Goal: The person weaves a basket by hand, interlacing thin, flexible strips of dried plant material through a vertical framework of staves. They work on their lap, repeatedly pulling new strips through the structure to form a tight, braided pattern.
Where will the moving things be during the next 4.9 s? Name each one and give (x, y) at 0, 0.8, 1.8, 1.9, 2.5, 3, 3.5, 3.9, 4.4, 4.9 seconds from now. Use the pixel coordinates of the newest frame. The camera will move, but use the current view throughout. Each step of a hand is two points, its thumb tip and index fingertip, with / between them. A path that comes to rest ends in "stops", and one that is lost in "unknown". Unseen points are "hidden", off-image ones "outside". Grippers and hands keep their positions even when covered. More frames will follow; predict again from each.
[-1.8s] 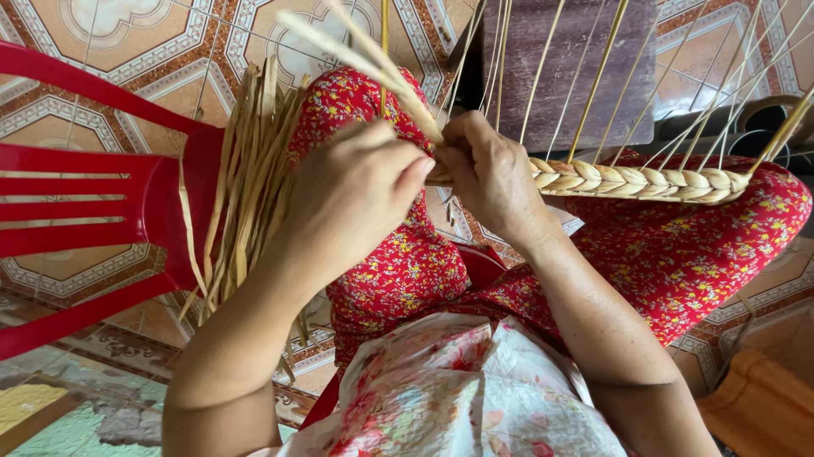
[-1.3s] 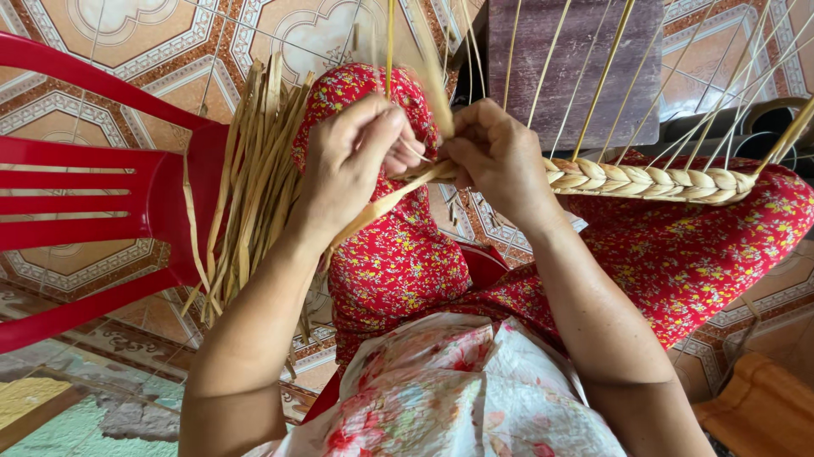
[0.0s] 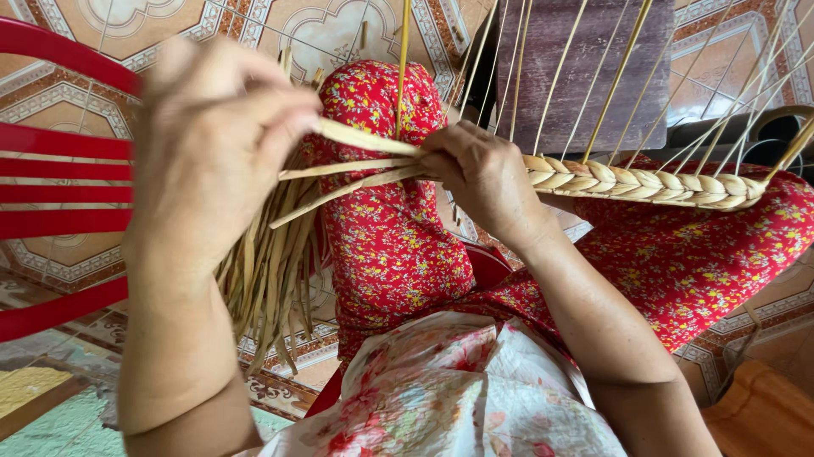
basket frame with staves and braided weave: (585, 179) (580, 182) (566, 186) (563, 186) (571, 188) (571, 188) (581, 176) stops
single dried plant strip: hidden hidden hidden hidden (336, 216) (357, 223) (236, 117) (409, 155) (417, 163) (352, 213)
left hand: (325, 127)/(314, 117) (342, 108)/(363, 113) (226, 157)/(217, 155) (196, 169)/(165, 164) (346, 271)/(350, 267) (323, 214)/(332, 175) (212, 136)/(223, 127) (411, 154)/(402, 150) (418, 162)/(413, 148) (390, 147)/(384, 139)
right hand: (423, 161)/(429, 150) (427, 139)/(430, 134) (422, 144)/(427, 136) (432, 140)/(434, 121) (366, 246)/(349, 230) (375, 273)/(379, 274) (453, 144)/(453, 115) (443, 154)/(447, 150) (444, 183)/(447, 175) (435, 127)/(447, 131)

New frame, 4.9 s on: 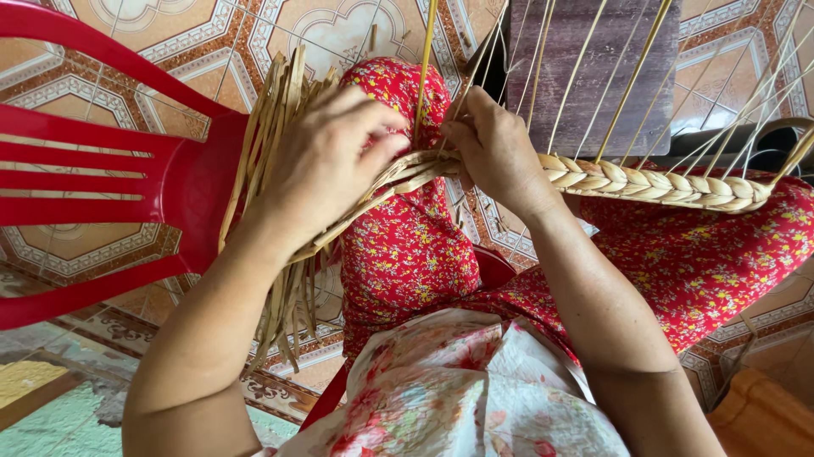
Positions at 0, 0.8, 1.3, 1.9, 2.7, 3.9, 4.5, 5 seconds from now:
left hand: (403, 141)/(397, 133) (433, 119)/(422, 107) (416, 168)/(407, 153) (422, 161)/(417, 146) (395, 134)/(381, 123) (405, 125)/(411, 123) (394, 154)/(389, 144) (398, 160)/(393, 155)
right hand: (447, 123)/(459, 128) (446, 121)/(455, 124) (446, 120)/(453, 124) (445, 117)/(454, 122) (412, 155)/(417, 139) (427, 134)/(427, 138) (410, 151)/(412, 147) (424, 142)/(421, 139)

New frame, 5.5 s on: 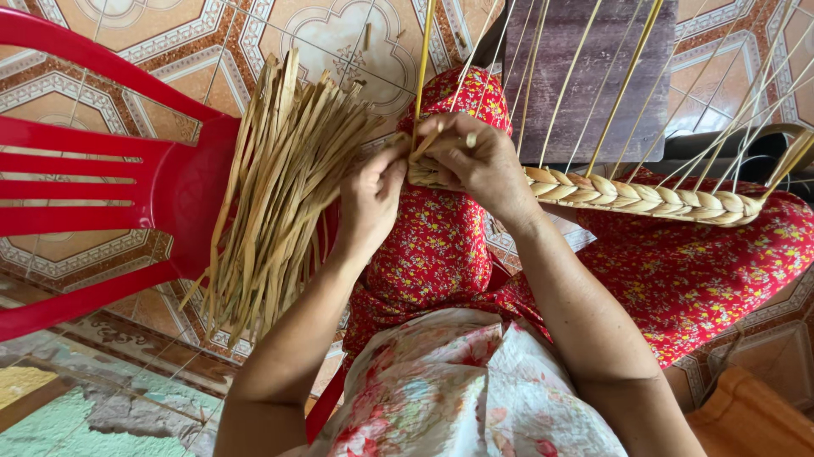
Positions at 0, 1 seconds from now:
left hand: (403, 166)/(402, 155) (422, 144)/(428, 127)
right hand: (434, 149)/(424, 140) outside

